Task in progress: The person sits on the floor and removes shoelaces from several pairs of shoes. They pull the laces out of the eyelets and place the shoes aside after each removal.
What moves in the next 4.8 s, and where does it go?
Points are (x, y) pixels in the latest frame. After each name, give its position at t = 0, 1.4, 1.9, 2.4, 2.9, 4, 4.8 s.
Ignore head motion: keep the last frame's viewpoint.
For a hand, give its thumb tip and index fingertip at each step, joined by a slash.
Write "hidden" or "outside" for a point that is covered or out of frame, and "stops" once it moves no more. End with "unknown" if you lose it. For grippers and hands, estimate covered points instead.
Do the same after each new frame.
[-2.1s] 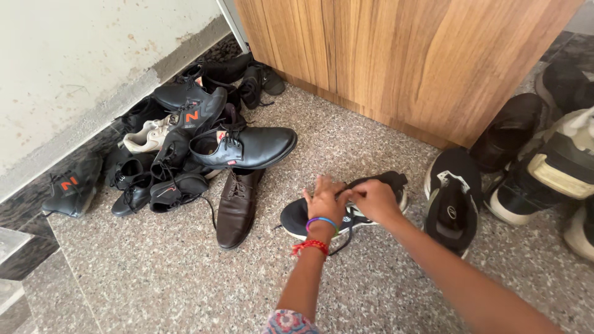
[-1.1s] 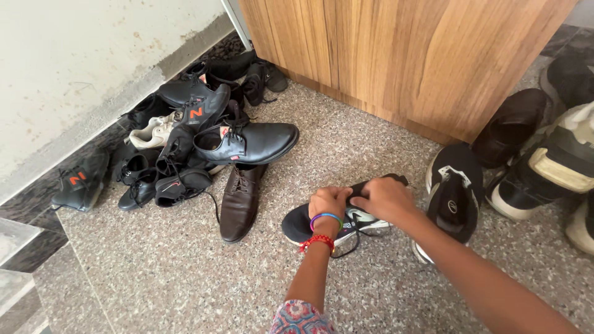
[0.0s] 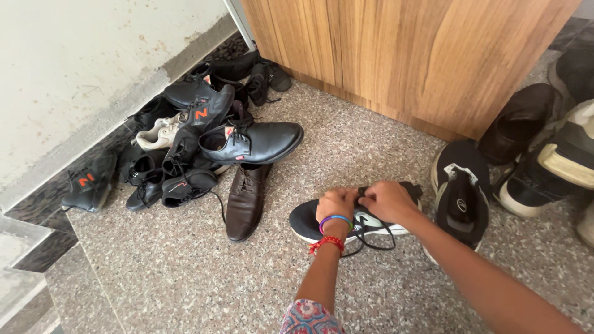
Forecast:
black sneaker with white sole: (356, 213) (353, 229) (359, 220) (366, 218) (371, 224) (374, 221) (374, 213)
black shoelace: (364, 232) (342, 213) (341, 193) (341, 193) (352, 199) (308, 182) (358, 204)
left hand: (355, 190)/(351, 193) (353, 213)/(335, 199) (345, 215)/(336, 208) (347, 211)/(339, 207) (339, 234)/(321, 226) (355, 209)/(352, 208) (349, 202)/(350, 202)
right hand: (360, 202)/(368, 202) (357, 226)/(355, 213) (365, 221)/(364, 210) (373, 228)/(379, 220) (371, 208)/(391, 217) (377, 239)/(379, 239) (366, 231)/(372, 229)

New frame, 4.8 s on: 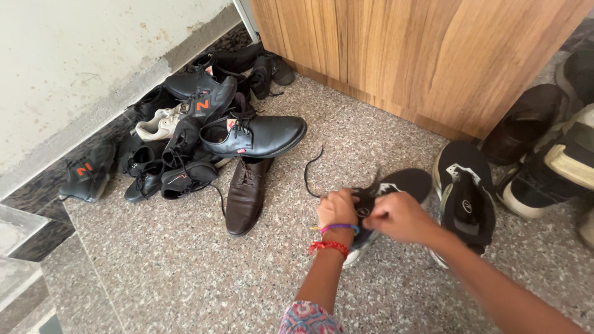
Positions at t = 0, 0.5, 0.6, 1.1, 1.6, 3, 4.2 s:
black sneaker with white sole: (376, 209) (374, 204) (374, 203) (378, 203) (375, 205) (359, 200) (356, 201)
black shoelace: (360, 199) (365, 198) (365, 206) (375, 226) (373, 231) (304, 186) (348, 195)
left hand: (351, 197)/(351, 197) (358, 195)/(355, 191) (357, 193)/(354, 190) (353, 193)/(358, 191) (358, 196)/(356, 193) (346, 200)/(341, 193) (352, 234)/(333, 178)
right hand: (368, 226)/(374, 225) (363, 208)/(375, 206) (361, 204)/(368, 203) (388, 256)/(413, 252) (361, 211)/(373, 207) (377, 194)/(387, 177) (359, 199)/(357, 190)

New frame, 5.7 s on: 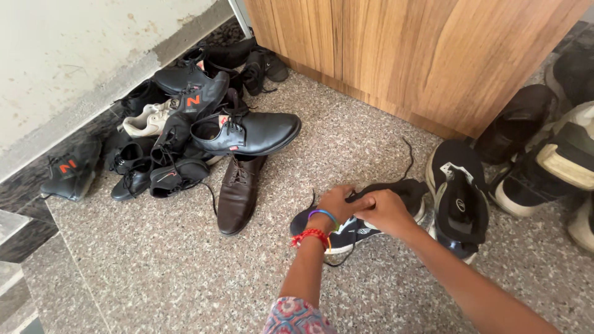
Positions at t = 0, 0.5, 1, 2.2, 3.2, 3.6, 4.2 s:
black sneaker with white sole: (360, 215) (367, 226) (369, 229) (366, 227) (362, 227) stops
black shoelace: (355, 227) (361, 228) (359, 229) (362, 230) (364, 241) (363, 245) (363, 240)
left hand: (371, 204)/(350, 189) (368, 209)/(369, 195) (361, 197)/(361, 191) (354, 195)/(353, 193) (352, 197)/(349, 196) (357, 196)/(353, 193) (356, 197)/(354, 195)
right hand: (356, 215)/(362, 212) (363, 221)/(371, 222) (362, 225)/(375, 226) (349, 214)/(359, 216) (350, 219)/(356, 220) (377, 228)/(390, 228) (356, 215)/(376, 218)

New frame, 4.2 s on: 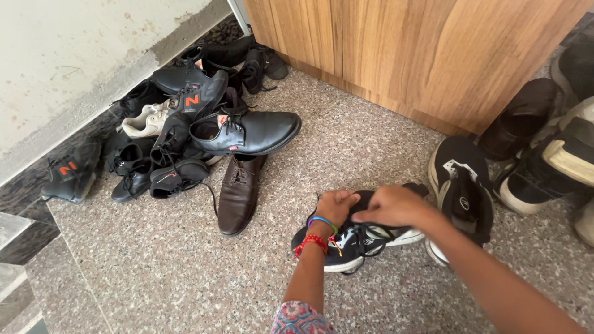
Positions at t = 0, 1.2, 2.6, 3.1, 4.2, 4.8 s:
black shoelace: (364, 241) (354, 248) (354, 209) (324, 177) stops
left hand: (357, 198)/(355, 196) (353, 194)/(349, 195) (365, 186)/(352, 203) (326, 178)/(297, 174) (341, 204)/(333, 209) (348, 209)/(342, 205)
right hand: (357, 216)/(377, 219) (360, 231)/(362, 209) (374, 178)/(365, 173) (360, 223)/(358, 200) (373, 225)/(365, 209) (358, 224)/(354, 215)

